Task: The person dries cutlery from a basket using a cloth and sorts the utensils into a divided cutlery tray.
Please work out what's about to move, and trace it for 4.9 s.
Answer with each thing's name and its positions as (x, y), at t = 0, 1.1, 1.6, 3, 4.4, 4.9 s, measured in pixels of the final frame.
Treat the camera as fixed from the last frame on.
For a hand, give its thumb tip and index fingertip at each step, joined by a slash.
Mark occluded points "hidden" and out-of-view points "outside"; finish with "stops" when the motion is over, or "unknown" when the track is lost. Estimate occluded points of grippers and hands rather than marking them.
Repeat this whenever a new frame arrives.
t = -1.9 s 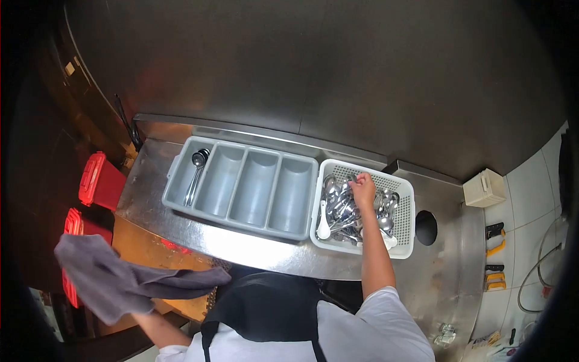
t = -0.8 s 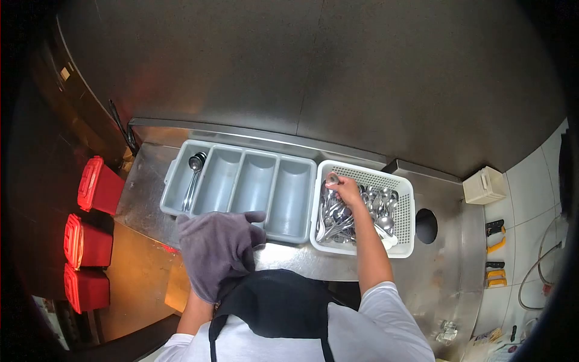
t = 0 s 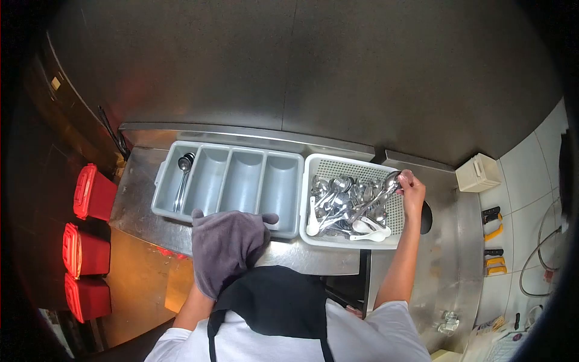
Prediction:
purple-grey cloth: (226, 246) (249, 249) (238, 246) (241, 252) (245, 241) (237, 243)
bunch of steel spoons: (378, 195) (260, 223) (246, 221) (236, 231) (248, 222) (234, 224)
left hand: (244, 235)/(243, 224) (253, 217)/(275, 233) (242, 222)/(264, 238) (238, 227)/(260, 234) (260, 228)/(261, 235) (243, 228)/(257, 232)
right hand: (399, 177)/(400, 172) (318, 217)/(317, 210) (325, 192)/(332, 189) (325, 186)/(325, 183) (315, 194)/(321, 188) (321, 177)/(319, 173)

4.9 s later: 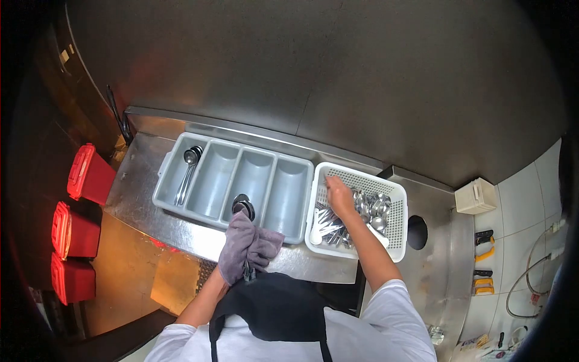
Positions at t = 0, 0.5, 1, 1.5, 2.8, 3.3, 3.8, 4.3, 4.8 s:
purple-grey cloth: (246, 246) (263, 248) (264, 246) (253, 249) (254, 248) (243, 250) (260, 246) (268, 246) (259, 246)
bunch of steel spoons: (244, 226) (279, 230) (268, 228) (251, 230) (258, 233) (247, 233) (272, 234) (279, 235) (265, 232)
left hand: (254, 232)/(268, 236) (266, 213)/(290, 224) (279, 234)/(277, 238) (260, 232)/(260, 238) (270, 246)/(267, 242) (262, 239)/(255, 252) (263, 216)/(283, 233) (282, 222)/(290, 233) (274, 231)/(266, 239)
right hand: (330, 186)/(329, 182) (283, 214)/(283, 207) (362, 216)/(369, 214) (363, 208)/(363, 206) (348, 236)/(343, 231) (368, 201)/(371, 197) (362, 195)/(361, 196) (311, 214)/(304, 207) (354, 226)/(349, 217)

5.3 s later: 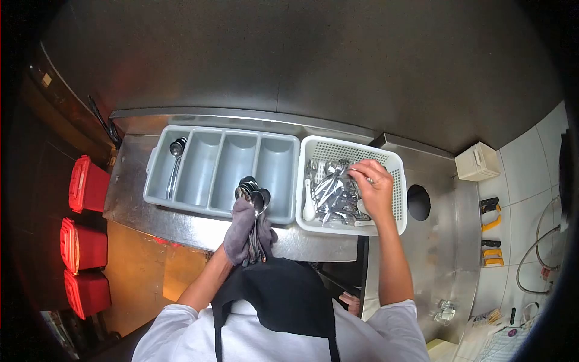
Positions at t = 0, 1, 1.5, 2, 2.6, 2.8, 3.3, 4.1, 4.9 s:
purple-grey cloth: (244, 234) (249, 233) (257, 234) (243, 233) (249, 231) (250, 232) (244, 232) (242, 235) (243, 237)
left hand: (256, 209)/(262, 221) (264, 213)/(257, 227) (277, 209)/(282, 215) (260, 218)/(252, 226) (263, 216)/(259, 222) (264, 215)/(261, 220) (260, 205)/(265, 217) (252, 213)/(259, 228) (254, 227)/(251, 235)
right hand: (352, 174)/(352, 170) (357, 196)/(357, 194) (277, 189)/(280, 185) (314, 193)/(319, 194) (312, 194)/(313, 197) (305, 186)/(309, 193) (271, 227)/(272, 230) (335, 170)/(335, 165) (346, 191)/(346, 188)

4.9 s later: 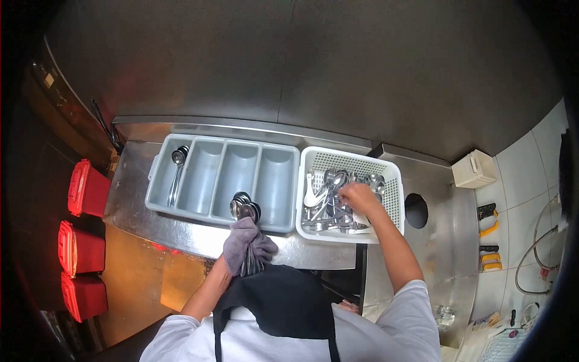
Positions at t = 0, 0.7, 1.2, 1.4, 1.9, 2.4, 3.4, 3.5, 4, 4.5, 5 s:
purple-grey cloth: (245, 244) (254, 240) (246, 243) (246, 244) (248, 244) (249, 243) (244, 248) (241, 248) (235, 252) stops
bunch of steel spoons: (248, 229) (258, 226) (247, 229) (247, 229) (250, 229) (253, 229) (246, 231) (243, 232) (236, 236) stops
left hand: (256, 235)/(253, 243) (266, 220)/(270, 231) (257, 233)/(252, 243) (254, 231)/(250, 242) (261, 233)/(253, 244) (262, 224)/(270, 238) (245, 222)/(260, 232) (243, 224)/(257, 233) (238, 232)/(247, 240) (238, 233)/(243, 241) (241, 234)/(240, 242)
right hand: (345, 200)/(344, 197) (291, 190)/(294, 185) (348, 207)/(351, 206) (376, 178)/(378, 175) (356, 190)/(359, 184) (357, 176)/(358, 173) (331, 181)/(338, 181) (331, 183)/(337, 181) (330, 189)/(336, 189) (329, 195)/(333, 193) (332, 177)/(349, 175)

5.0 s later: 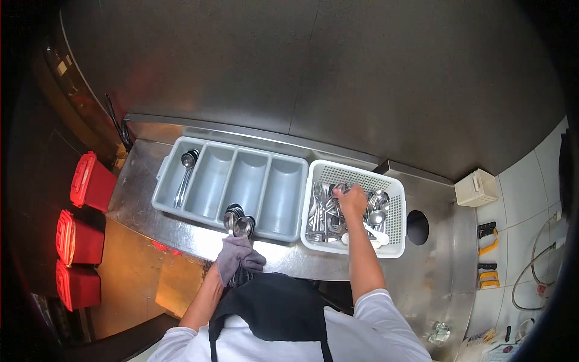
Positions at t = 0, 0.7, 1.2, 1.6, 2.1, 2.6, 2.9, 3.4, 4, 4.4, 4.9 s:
purple-grey cloth: (238, 258) (240, 254) (243, 253) (243, 250) (245, 253) (229, 258) (211, 265) (134, 270) (98, 278) (167, 257) (174, 235)
bunch of steel spoons: (239, 242) (242, 239) (248, 237) (252, 239) (250, 241) (229, 249) (211, 251) (92, 261) (36, 261) (93, 235) (167, 229)
left hand: (247, 240)/(246, 248) (251, 242)/(242, 248) (260, 244)/(252, 244) (252, 228)/(258, 244) (255, 235)/(268, 244) (237, 243)/(243, 247) (210, 252)/(219, 250) (93, 259)/(99, 261) unknown
right hand: (338, 191)/(354, 190) (356, 196)/(357, 188) (368, 198)/(364, 188) (367, 199)/(367, 191) (255, 216)/(250, 209) (234, 222)/(220, 210) (224, 208)/(218, 185) (193, 276)/(200, 265) (251, 274)/(253, 272) (260, 237)/(261, 236) (171, 221)/(174, 214)

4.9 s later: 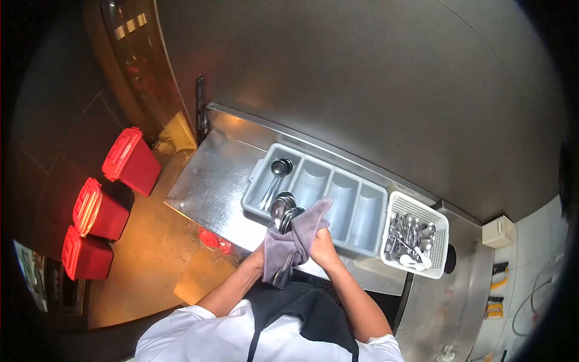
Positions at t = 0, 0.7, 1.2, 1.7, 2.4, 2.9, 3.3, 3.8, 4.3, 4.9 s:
purple-grey cloth: (293, 243) (296, 236) (283, 243) (289, 238) (305, 249) (300, 246) (298, 249) (302, 249) (312, 243) (303, 246)
bunch of steel spoons: (284, 235) (273, 241) (267, 240) (272, 238) (290, 246) (289, 246) (288, 238) (293, 238) (294, 245) (292, 246)
steel spoon: hidden (304, 235) (303, 217) (307, 194) stops
steel spoon: hidden hidden hidden hidden (322, 232) (337, 198) stops
left hand: (296, 243)/(299, 238) (287, 255)/(285, 259) (279, 242)/(281, 243) (286, 242)/(285, 246) (302, 252)/(303, 253) (303, 255)/(306, 254) (301, 246)/(302, 245) (307, 251)/(309, 249) stops
right hand: (296, 229)/(296, 222) (323, 199)/(324, 199) (297, 215)/(291, 217) (310, 210)/(306, 208) (326, 224)/(318, 226) (322, 222)/(321, 225) (313, 233)/(304, 236) (315, 238)/(314, 233) (333, 224)/(330, 219) (322, 223)/(320, 221)

